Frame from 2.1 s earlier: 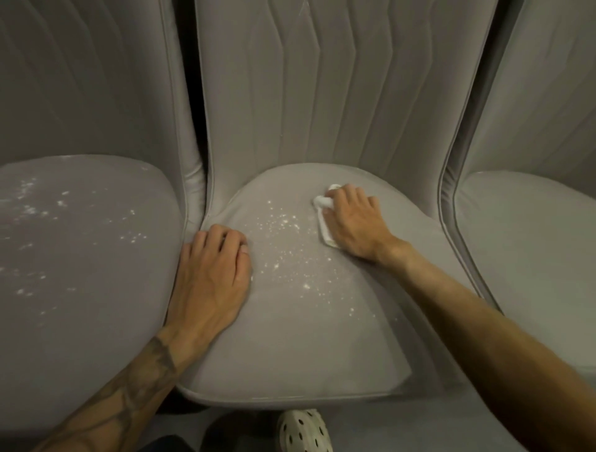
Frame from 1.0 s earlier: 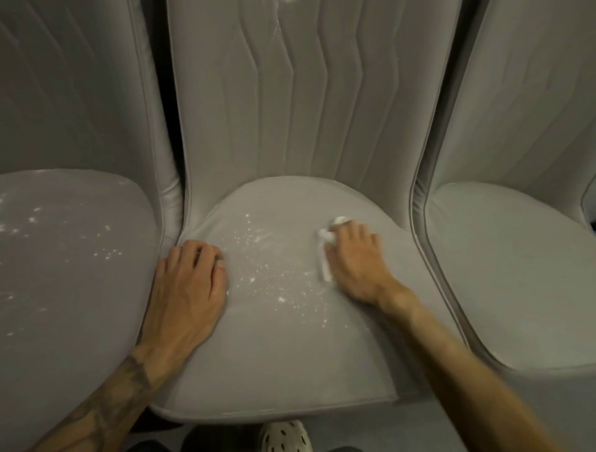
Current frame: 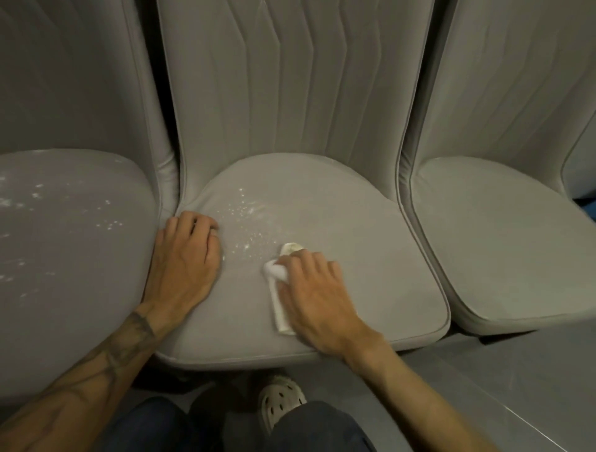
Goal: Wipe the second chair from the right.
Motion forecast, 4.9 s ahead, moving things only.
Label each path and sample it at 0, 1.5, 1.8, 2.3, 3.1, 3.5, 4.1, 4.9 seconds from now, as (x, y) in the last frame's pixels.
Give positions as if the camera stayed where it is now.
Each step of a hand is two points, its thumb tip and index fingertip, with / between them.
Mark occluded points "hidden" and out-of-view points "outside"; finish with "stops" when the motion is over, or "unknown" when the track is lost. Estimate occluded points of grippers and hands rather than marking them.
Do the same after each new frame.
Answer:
white cleaning cloth: (286, 284) (265, 194) (309, 172) (315, 174) (206, 219) (191, 256) (217, 268) (190, 331)
left hand: (208, 235)/(212, 234) (180, 254)/(189, 251) (182, 255)/(191, 251) (181, 255)/(191, 248) (168, 258)/(176, 259) (146, 270)/(160, 270) (157, 257)/(158, 251) (159, 256)/(161, 253)
right hand: (286, 280)/(282, 265) (260, 191)/(265, 179) (310, 161)/(320, 155) (314, 166)/(324, 153) (199, 218)/(198, 206) (185, 259)/(179, 248) (213, 267)/(205, 250) (187, 331)/(181, 312)

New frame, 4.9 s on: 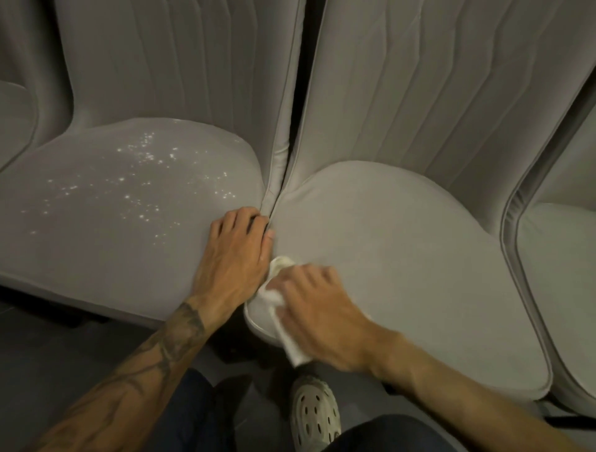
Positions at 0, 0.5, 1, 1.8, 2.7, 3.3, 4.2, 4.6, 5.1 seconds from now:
white cleaning cloth: (281, 308) (327, 197) (377, 179) (378, 176) (537, 17) outside (503, 6) outside (471, 31)
left hand: (264, 232)/(262, 229) (266, 235)/(263, 229) (279, 221)/(270, 221) (331, 153)/(324, 146) outside outside stops
right hand: (280, 306)/(275, 288) (326, 190)/(331, 182) (385, 169)/(390, 163) (385, 162)/(384, 159) (528, 21)/outside outside (491, 11)/outside outside (461, 40)/(476, 9)

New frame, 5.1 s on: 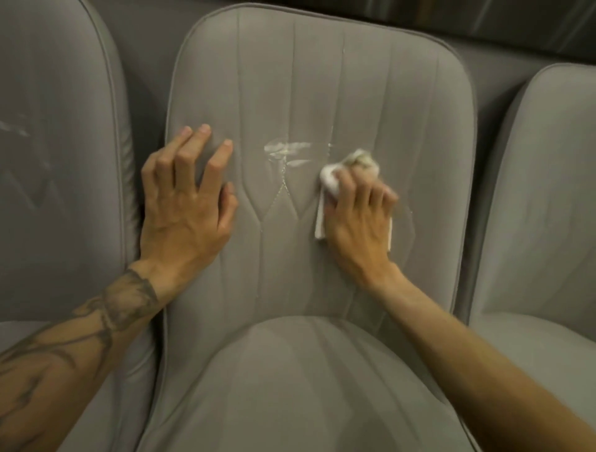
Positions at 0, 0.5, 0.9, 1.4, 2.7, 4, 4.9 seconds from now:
white cleaning cloth: (343, 189) (337, 275) (336, 239) (348, 154) (328, 94) (306, 104) (261, 133)
left hand: (220, 180)/(215, 139) (222, 180)/(216, 140) (221, 181)/(216, 139) (221, 180)/(215, 139) (217, 181)/(216, 140) (212, 184)/(217, 139) (199, 188)/(207, 143)
right hand: (336, 197)/(341, 171) (340, 283)/(332, 257) (326, 235)/(335, 220) (333, 153)/(348, 136) (321, 85)/(328, 63) (300, 95)/(309, 74) (253, 127)/(260, 106)

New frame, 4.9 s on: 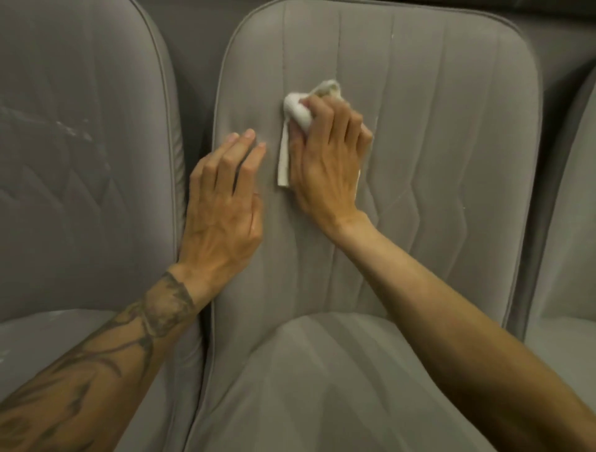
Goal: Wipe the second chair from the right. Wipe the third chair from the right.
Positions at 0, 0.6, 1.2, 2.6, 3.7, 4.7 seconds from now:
white cleaning cloth: (305, 129) (263, 183) (266, 309) (118, 450) (60, 380) (106, 338)
left hand: (245, 186)/(253, 140) (224, 192)/(230, 156) (224, 191)/(229, 158) outside outside outside
right hand: (298, 122)/(305, 101) (257, 187)/(262, 166) (258, 308)/(259, 290) (106, 449)/(123, 418) (58, 374)/(76, 360) (104, 329)/(127, 315)

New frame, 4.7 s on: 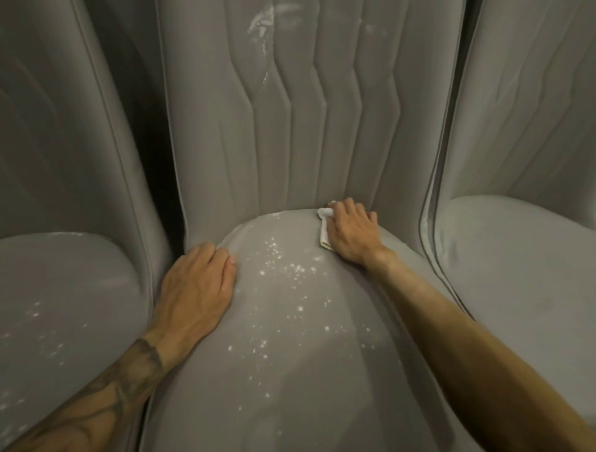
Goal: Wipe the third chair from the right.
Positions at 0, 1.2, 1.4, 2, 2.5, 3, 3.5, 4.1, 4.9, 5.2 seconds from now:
white cleaning cloth: (330, 226) (366, 270) (320, 297) (365, 323) (410, 329) (375, 328) (347, 359) (277, 362) (246, 332) (228, 357)
left hand: (227, 259)/(219, 278) (226, 259)/(218, 279) (227, 259)/(218, 279) (228, 260)/(217, 281) (229, 262)/(217, 279) (209, 301)/(212, 273) (207, 304)/(210, 277) (204, 317)/(204, 285) (188, 318)/(192, 293) (185, 319)/(191, 292)
right hand: (335, 216)/(338, 207) (365, 264)/(362, 250) (318, 295)/(316, 278) (368, 326)/(357, 302) (412, 329)/(404, 304) (373, 328)/(376, 310) (345, 365)/(342, 338) (278, 361)/(273, 337) (243, 331)/(243, 311) (226, 361)/(222, 338)

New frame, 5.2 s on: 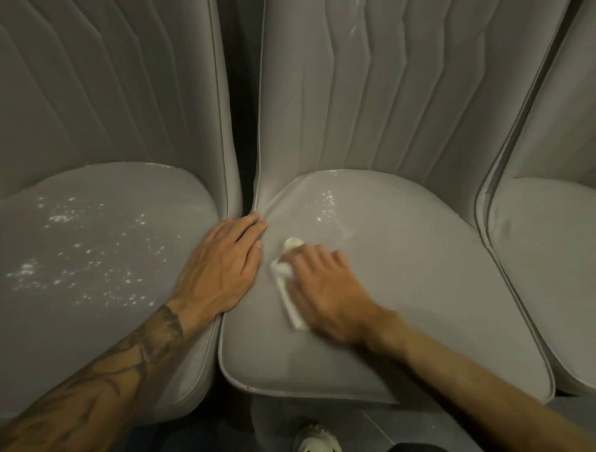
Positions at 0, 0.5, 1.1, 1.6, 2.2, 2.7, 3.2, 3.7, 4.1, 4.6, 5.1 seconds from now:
white cleaning cloth: (290, 279) (363, 222) (346, 200) (272, 228) (358, 187) (306, 190) (313, 192) (303, 199) (241, 334) (238, 354) (294, 204)
left hand: (257, 243)/(259, 226) (260, 243)/(262, 224) (261, 243)/(264, 225) (255, 240)/(254, 214) (258, 243)/(256, 221) (257, 243)/(256, 222) (255, 243)/(254, 223) (250, 238)/(253, 222) (228, 226)/(238, 220) (239, 234)/(243, 231) (262, 231)/(261, 232)
right hand: (288, 280)/(285, 264) (362, 220)/(363, 205) (342, 195)/(349, 184) (270, 229)/(270, 215) (362, 176)/(367, 173) (305, 181)/(310, 176) (314, 190)/(314, 177) (302, 197)/(302, 186) (246, 337)/(231, 325) (244, 353)/(233, 339) (296, 198)/(298, 186)

